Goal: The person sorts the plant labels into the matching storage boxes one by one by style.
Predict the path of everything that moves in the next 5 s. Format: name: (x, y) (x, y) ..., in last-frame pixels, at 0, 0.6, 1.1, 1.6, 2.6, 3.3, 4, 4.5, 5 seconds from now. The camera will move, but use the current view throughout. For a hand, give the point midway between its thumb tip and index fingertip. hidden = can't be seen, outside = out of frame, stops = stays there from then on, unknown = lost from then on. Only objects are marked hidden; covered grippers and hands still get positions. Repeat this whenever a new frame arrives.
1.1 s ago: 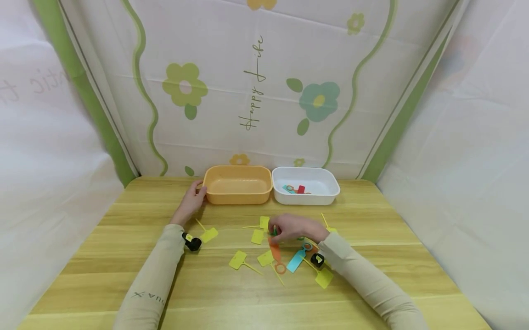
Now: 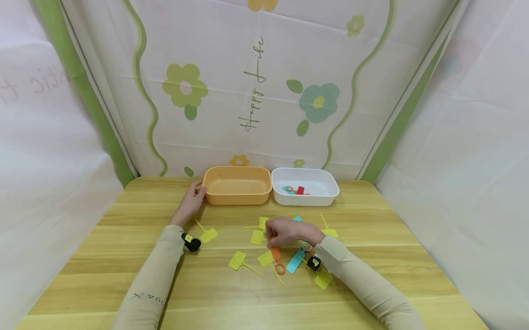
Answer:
orange ring-top plant label: (276, 254) (284, 239) (288, 222) (292, 204) (308, 182) (315, 184) hidden hidden (308, 193)
right hand: (269, 244) (270, 231) (278, 212) (292, 190) (317, 171) (325, 170) (305, 188) (291, 207) (280, 229)

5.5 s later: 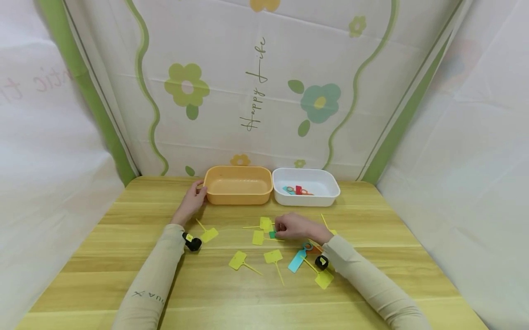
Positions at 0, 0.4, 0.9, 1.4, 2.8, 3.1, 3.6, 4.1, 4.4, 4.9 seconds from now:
light blue ring-top plant label: hidden hidden hidden (280, 216) (287, 211) (291, 202) (301, 187) (307, 183) (311, 182) (320, 183)
right hand: (277, 236) (277, 236) (277, 237) (277, 240) (295, 207) (300, 196) (313, 179) (318, 175) (321, 175) (328, 175)

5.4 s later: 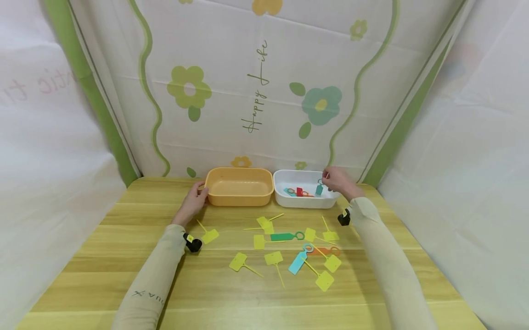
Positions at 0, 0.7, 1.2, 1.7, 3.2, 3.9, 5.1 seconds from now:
right hand: (325, 180) (311, 192) (298, 214) (288, 233) (293, 239) (301, 240) (292, 234)

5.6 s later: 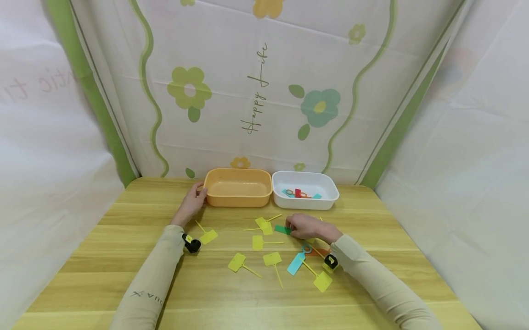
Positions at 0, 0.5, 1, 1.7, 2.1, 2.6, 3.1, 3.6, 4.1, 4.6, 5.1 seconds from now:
green ring-top plant label: (283, 230) (283, 230) (284, 231) (290, 205) (295, 188) (301, 180) (306, 193) stops
right hand: (290, 234) (289, 234) (291, 234) (298, 207) (304, 189) (308, 181) (313, 177) (307, 191) (307, 217) (309, 238) (307, 253)

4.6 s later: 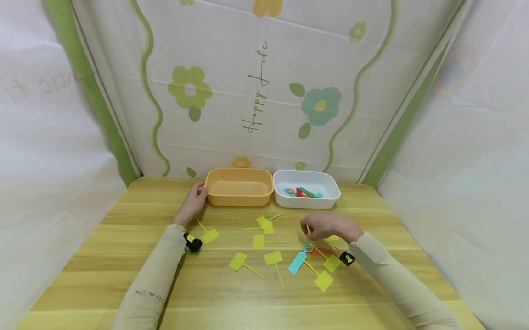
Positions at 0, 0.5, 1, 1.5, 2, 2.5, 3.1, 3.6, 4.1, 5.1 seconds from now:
light blue ring-top plant label: (298, 262) (298, 262) (297, 263) (294, 256) (297, 227) (301, 196) (299, 186) (301, 180) (299, 189) (299, 189)
right hand: (310, 238) (308, 252) (308, 255) (306, 252) (309, 227) (314, 198) (312, 189) (314, 185) (313, 184) (309, 221)

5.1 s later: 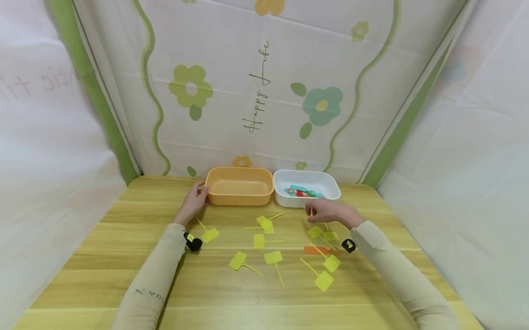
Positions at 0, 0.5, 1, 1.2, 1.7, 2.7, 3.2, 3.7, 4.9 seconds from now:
orange ring-top plant label: (317, 250) (317, 250) (309, 249) (308, 249) (308, 250) (308, 247) (306, 246) (305, 228) (309, 190)
right hand: (309, 221) (310, 241) (309, 252) (309, 253) (309, 253) (308, 252) (304, 248) (302, 233) (310, 182)

